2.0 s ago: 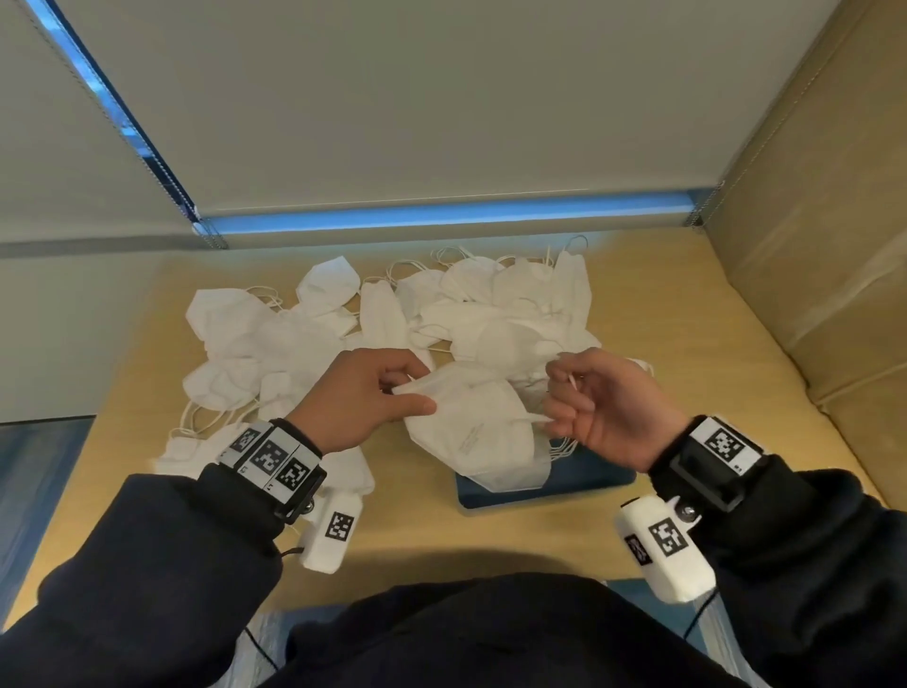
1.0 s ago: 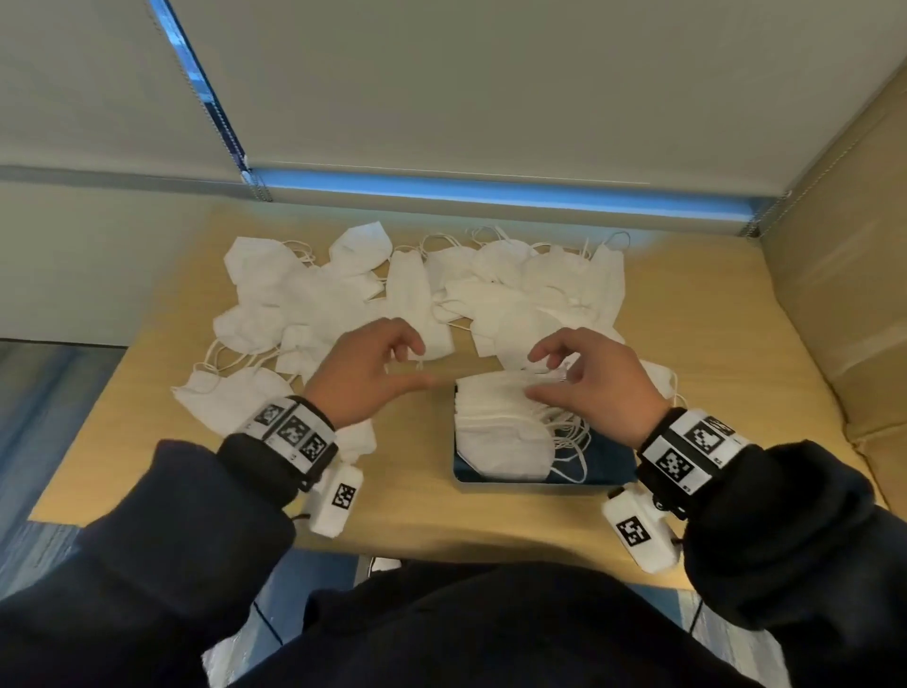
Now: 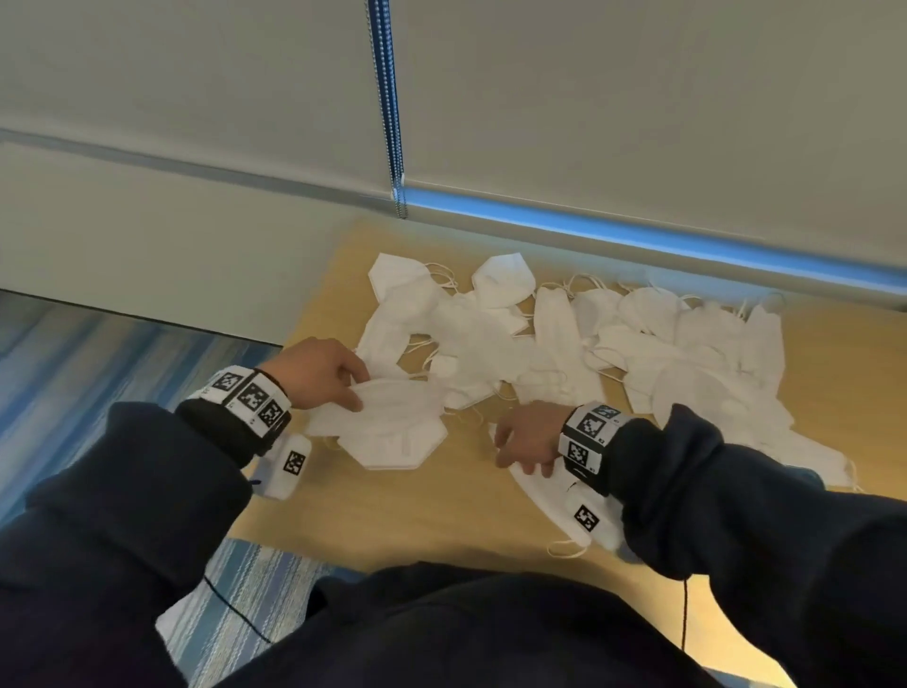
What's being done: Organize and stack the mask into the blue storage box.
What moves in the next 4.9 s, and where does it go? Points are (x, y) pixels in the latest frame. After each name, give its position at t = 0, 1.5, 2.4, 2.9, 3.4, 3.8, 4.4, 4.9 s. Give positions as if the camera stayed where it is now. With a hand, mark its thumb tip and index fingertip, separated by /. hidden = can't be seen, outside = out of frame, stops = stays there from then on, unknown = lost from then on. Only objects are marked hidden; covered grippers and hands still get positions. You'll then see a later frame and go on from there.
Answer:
long white fish-shaped mask: (383, 406) (422, 476) stops
white folded KN95 mask: hidden (309, 364) (364, 300) (438, 365) (453, 399) (494, 407) (502, 409) (531, 394)
white folded KN95 mask: (471, 333) (478, 346) (486, 346) (450, 358) (457, 397) (499, 405) (506, 406) (534, 391)
left hand: (361, 407)/(367, 394) (314, 362)/(318, 344) (370, 311)/(361, 294) (422, 345)/(430, 308) (449, 356)/(461, 341) (472, 360)/(490, 350) (482, 364)/(500, 347) (496, 366)/(512, 341)
right hand: (495, 458)/(509, 454) (496, 328)/(507, 338) (492, 352)/(499, 346) (507, 342)/(517, 324) (511, 413)/(505, 413) (538, 404)/(572, 411) (548, 407)/(583, 417) (585, 391)/(589, 390)

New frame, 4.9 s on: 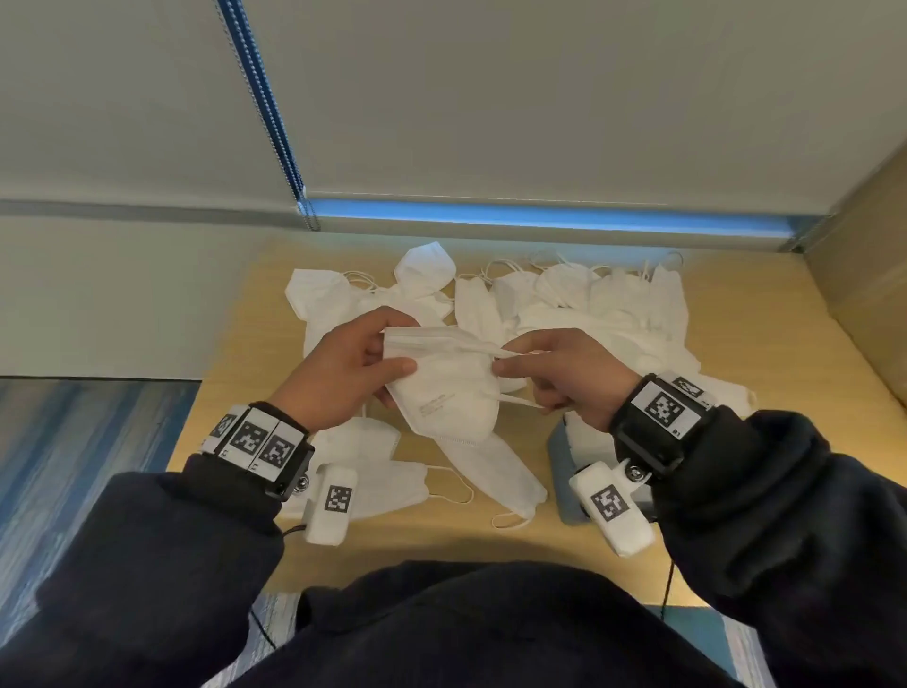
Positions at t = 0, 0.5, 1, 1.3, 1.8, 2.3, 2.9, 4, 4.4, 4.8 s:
white folded KN95 mask: (357, 441) (357, 441) (357, 441) (359, 441) (362, 440) (388, 373) (434, 342) (374, 334) (386, 339) (508, 362)
white folded KN95 mask: (444, 383) (608, 419) (649, 475) (638, 486) hidden hidden hidden hidden hidden hidden
white folded KN95 mask: (446, 380) (611, 415) (649, 469) (637, 479) hidden hidden hidden hidden hidden hidden
white folded KN95 mask: (316, 291) (316, 291) (316, 291) (316, 291) (316, 291) (316, 291) (321, 288) (367, 324) (382, 334) (506, 358)
left hand: (408, 363)/(418, 335) (545, 386)/(566, 374) (602, 465)/(609, 457) (549, 426)/(556, 420) (348, 454)/(352, 405) (380, 370)/(383, 358) (314, 301)/(300, 264) (364, 311)/(366, 292) (372, 312)/(372, 258) (472, 318)/(474, 309)
right hand: (495, 371)/(501, 369) (670, 394)/(663, 387) (698, 459)/(703, 455) (689, 410)/(693, 408) (481, 392)/(481, 396) (373, 396)/(378, 355) (445, 345)/(450, 316) (469, 266)/(463, 303) (466, 304)/(461, 319) (554, 345)/(565, 353)

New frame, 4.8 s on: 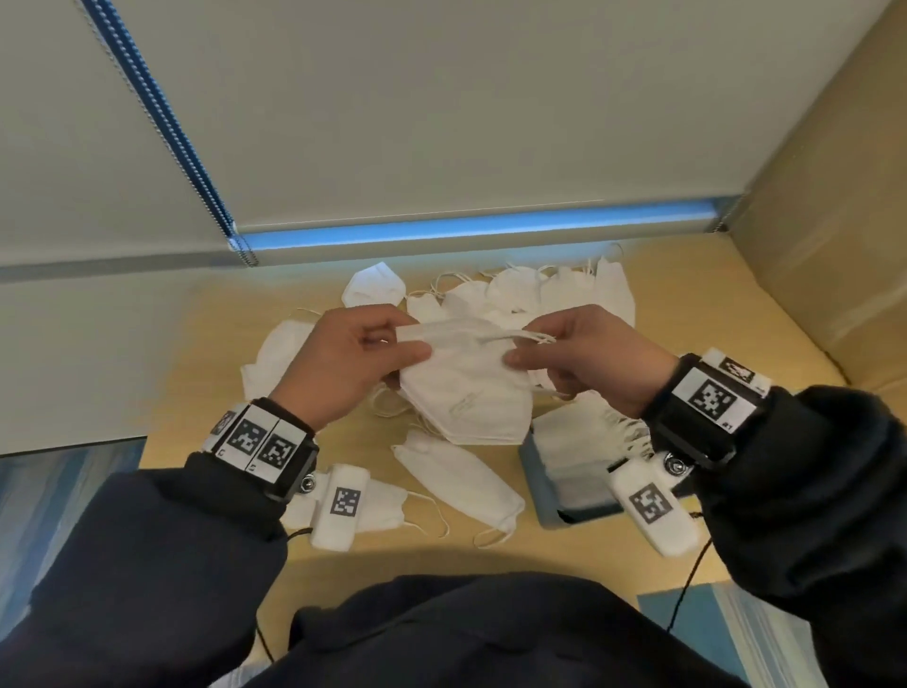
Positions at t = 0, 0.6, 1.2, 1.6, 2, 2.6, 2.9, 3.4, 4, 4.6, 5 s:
white folded KN95 mask: (466, 383) (628, 482) (629, 494) hidden hidden hidden hidden hidden hidden hidden hidden
white folded KN95 mask: (463, 380) (609, 483) (611, 494) hidden hidden hidden hidden hidden hidden hidden hidden
white folded KN95 mask: hidden hidden hidden (578, 296) (578, 296) (578, 296) (578, 296) (578, 296) (637, 332) (659, 305) (649, 295)
long white fish-shaped mask: hidden hidden hidden hidden (577, 351) (555, 340) (543, 352) (562, 380) stops
left hand: (423, 345)/(424, 335) (576, 485)/(579, 464) (586, 475)/(574, 469) (483, 352)/(472, 336) (527, 332)/(518, 301) (511, 333)/(505, 321) (478, 351)/(483, 328) (430, 414)/(438, 379) (495, 361)/(489, 354) (530, 338)/(533, 309) (513, 382)/(507, 365)
right hand: (509, 361)/(522, 366) (670, 462)/(675, 468) (667, 438)/(670, 437) (670, 325)/(661, 329) (623, 310)/(615, 310) (649, 362)/(601, 315) (636, 339)/(611, 309) (620, 365)/(586, 340) (656, 316)/(678, 315) (688, 289)/(676, 277) (684, 263)/(668, 263)

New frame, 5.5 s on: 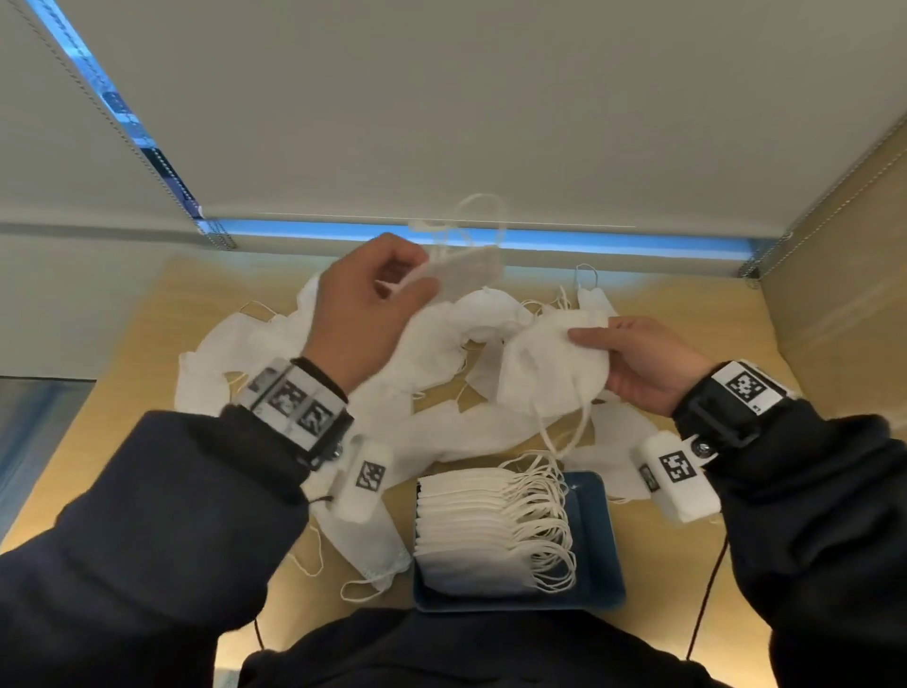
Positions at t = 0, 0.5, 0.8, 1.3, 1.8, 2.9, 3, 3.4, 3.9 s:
white folded KN95 mask: (553, 362) (503, 382) (439, 361) (390, 396) (454, 457) (491, 567) (491, 567) (490, 570) hidden
white folded KN95 mask: (453, 272) (478, 387) (416, 386) (330, 431) (409, 504) (493, 627) (494, 628) (493, 627) hidden
left hand: (433, 283)/(426, 273) (472, 371)/(471, 306) (386, 351)/(390, 307) (320, 415)/(320, 362) (405, 447)/(428, 387) (446, 572)/(462, 548) (448, 577)/(466, 548) (441, 578)/(443, 570) (441, 589)/(430, 544)
right hand: (572, 332)/(557, 328) (532, 311)/(493, 327) (462, 429)/(472, 434) (406, 426)/(433, 424) (464, 505)/(478, 477) (563, 579)/(564, 575) (559, 576)/(560, 565) (574, 531)/(570, 521) (539, 508)/(512, 540)

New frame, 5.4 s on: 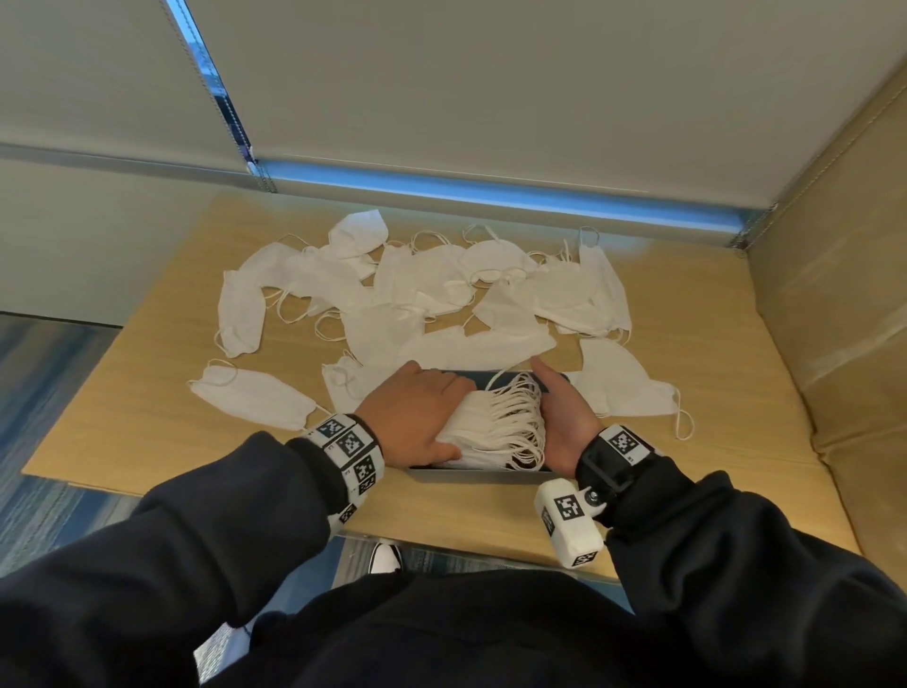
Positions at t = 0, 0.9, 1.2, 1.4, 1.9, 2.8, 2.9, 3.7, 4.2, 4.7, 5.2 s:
white folded KN95 mask: (357, 234) (357, 234) (357, 234) (357, 234) (357, 234) (359, 208) (352, 179) (360, 263) (343, 258) (351, 298) (344, 294)
white folded KN95 mask: hidden hidden hidden hidden (545, 272) (573, 314) (578, 321) (633, 314) (615, 305) (557, 268) (561, 313)
stack of white folded masks: (485, 426) (467, 414) (457, 412) (463, 419) stops
left hand: (463, 451)/(471, 387) (427, 377)/(420, 345) (416, 341)/(433, 363) (409, 340)/(431, 362) (355, 225)/(359, 231) (349, 233)/(335, 185) (345, 206)/(331, 165) (349, 293)/(343, 267) (353, 285)/(328, 266) (350, 284)/(345, 250) (340, 274)/(342, 253)
right hand: (528, 359)/(483, 386) (524, 358)/(482, 379) (513, 351)/(470, 377) (518, 356)/(490, 379) (557, 237)/(545, 248) (564, 300)/(584, 266) (570, 306)/(586, 283) (623, 288)/(636, 288) (619, 288)/(647, 290) (543, 232)/(585, 242) (563, 295)/(581, 286)

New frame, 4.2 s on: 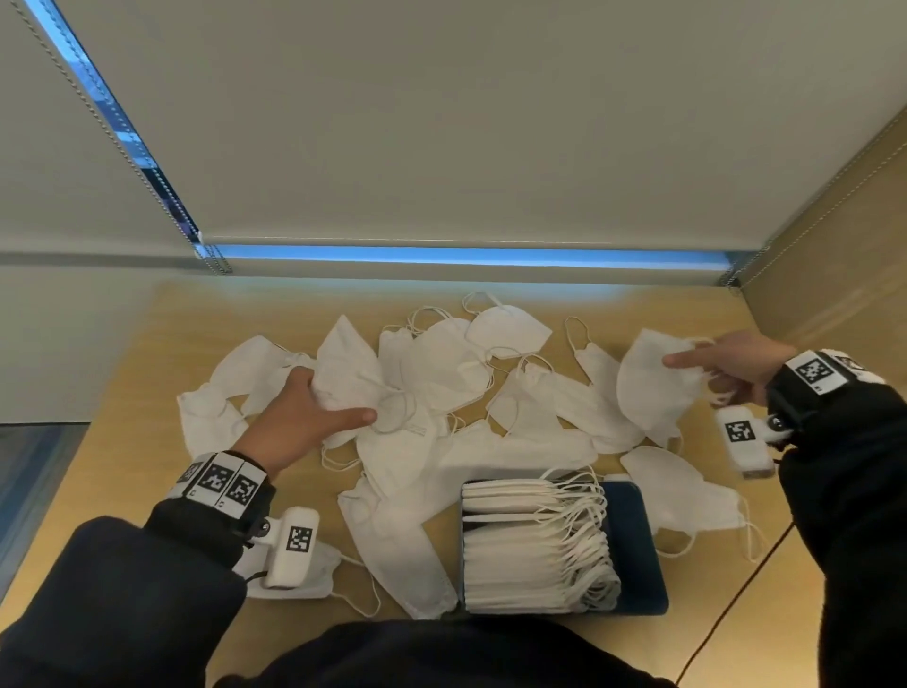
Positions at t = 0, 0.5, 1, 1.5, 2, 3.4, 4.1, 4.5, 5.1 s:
white folded KN95 mask: (350, 372) (369, 423) (362, 423) (368, 353) (412, 375) (493, 530) (509, 504) (538, 581) (550, 587)
white folded KN95 mask: (658, 383) (611, 366) (602, 397) (485, 326) (419, 372) (496, 524) (512, 497) (539, 575) (551, 581)
stack of white folded masks: (531, 546) (531, 546) (531, 546) (531, 546) (531, 546) (531, 546) (524, 544) (523, 520) (555, 560)
left hand: (373, 410)/(332, 383) (369, 410)/(355, 366) (359, 404)/(356, 375) (344, 351)/(346, 331) (380, 364)/(382, 337) (437, 505)/(446, 496) (441, 525)/(426, 524) (500, 582)/(495, 570) (489, 585)/(484, 580)
right hand: (664, 368)/(690, 364) (590, 327)/(639, 335) (604, 380)/(618, 365) (511, 330)/(509, 322) (479, 342)/(460, 378) (608, 458)/(595, 437) (524, 540)/(522, 457) (532, 543)/(529, 478) (628, 585)/(628, 571)

